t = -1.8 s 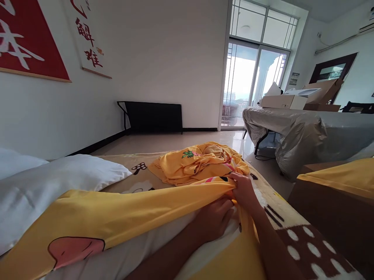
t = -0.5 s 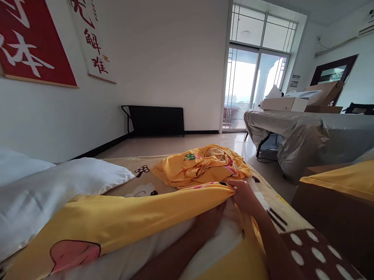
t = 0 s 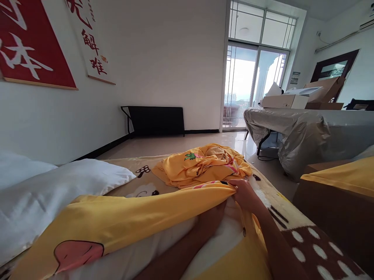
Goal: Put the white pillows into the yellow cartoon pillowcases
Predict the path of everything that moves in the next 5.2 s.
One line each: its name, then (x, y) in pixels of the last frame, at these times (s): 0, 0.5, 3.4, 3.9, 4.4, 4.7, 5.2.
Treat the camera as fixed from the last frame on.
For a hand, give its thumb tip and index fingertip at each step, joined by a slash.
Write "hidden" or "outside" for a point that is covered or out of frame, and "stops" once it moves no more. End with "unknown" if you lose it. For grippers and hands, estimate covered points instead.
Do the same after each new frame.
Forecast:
yellow cartoon pillowcase: (140, 218) (139, 219) outside outside hidden hidden outside
white pillow: (140, 254) (138, 254) hidden hidden hidden hidden outside
left hand: (226, 197)/(220, 187) (227, 196)/(221, 188) (18, 226)/outside unknown
right hand: (234, 193)/(228, 195) (234, 197)/(227, 198) (312, 124)/(311, 139) (292, 105)/(284, 120) (266, 107)/(258, 119) (268, 80)/(264, 102) (250, 231)/(234, 213)

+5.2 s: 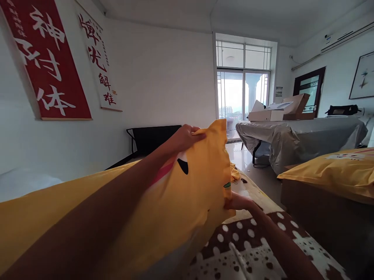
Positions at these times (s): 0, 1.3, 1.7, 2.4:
yellow cartoon pillowcase: (155, 218) (167, 198) (170, 198) (134, 192)
white pillow: (169, 263) (163, 233) (173, 229) (137, 227)
left hand: (209, 138)/(204, 143) (204, 130)/(198, 134) (204, 141)/(201, 143) (145, 165)/(127, 175)
right hand: (224, 208)/(215, 199) (224, 218)/(223, 214) (220, 202)/(218, 202) (224, 206)/(223, 208)

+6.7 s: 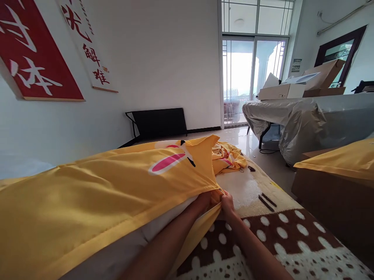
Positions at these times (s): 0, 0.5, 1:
yellow cartoon pillowcase: (117, 198) (119, 192) (122, 192)

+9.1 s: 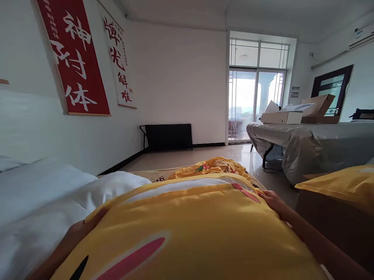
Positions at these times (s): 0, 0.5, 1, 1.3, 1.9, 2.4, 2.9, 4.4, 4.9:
yellow cartoon pillowcase: (187, 229) (181, 243) (174, 242) (176, 226) (177, 219) (178, 214) (172, 208) (177, 211) (172, 216)
white pillow: (178, 187) (173, 222) (166, 230) (155, 229) (166, 235) (181, 232) (184, 220) (184, 227) (178, 235)
right hand: (254, 192)/(254, 198) (247, 213)/(246, 221) (252, 216)/(250, 218) (205, 211)/(201, 207) (225, 213)/(219, 212) (227, 214)/(222, 212) (228, 190)/(221, 187) (231, 201)/(227, 196) (234, 201)/(227, 194)

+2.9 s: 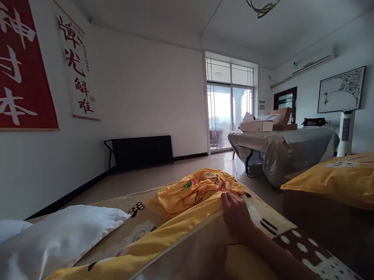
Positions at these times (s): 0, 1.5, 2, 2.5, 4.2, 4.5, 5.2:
yellow cartoon pillowcase: (164, 245) (170, 248) (162, 257) (161, 258) (158, 256) (160, 256) (161, 254)
white pillow: (178, 257) (180, 267) outside hidden hidden outside outside
left hand: (228, 261)/(221, 264) (248, 245)/(251, 235) (230, 228)/(235, 223) unknown
right hand: (230, 206)/(222, 204) (232, 218)/(227, 213) (235, 217)/(227, 210) (234, 215)/(227, 208) (235, 215)/(229, 208) (236, 213)/(230, 207) (236, 212)/(227, 207)

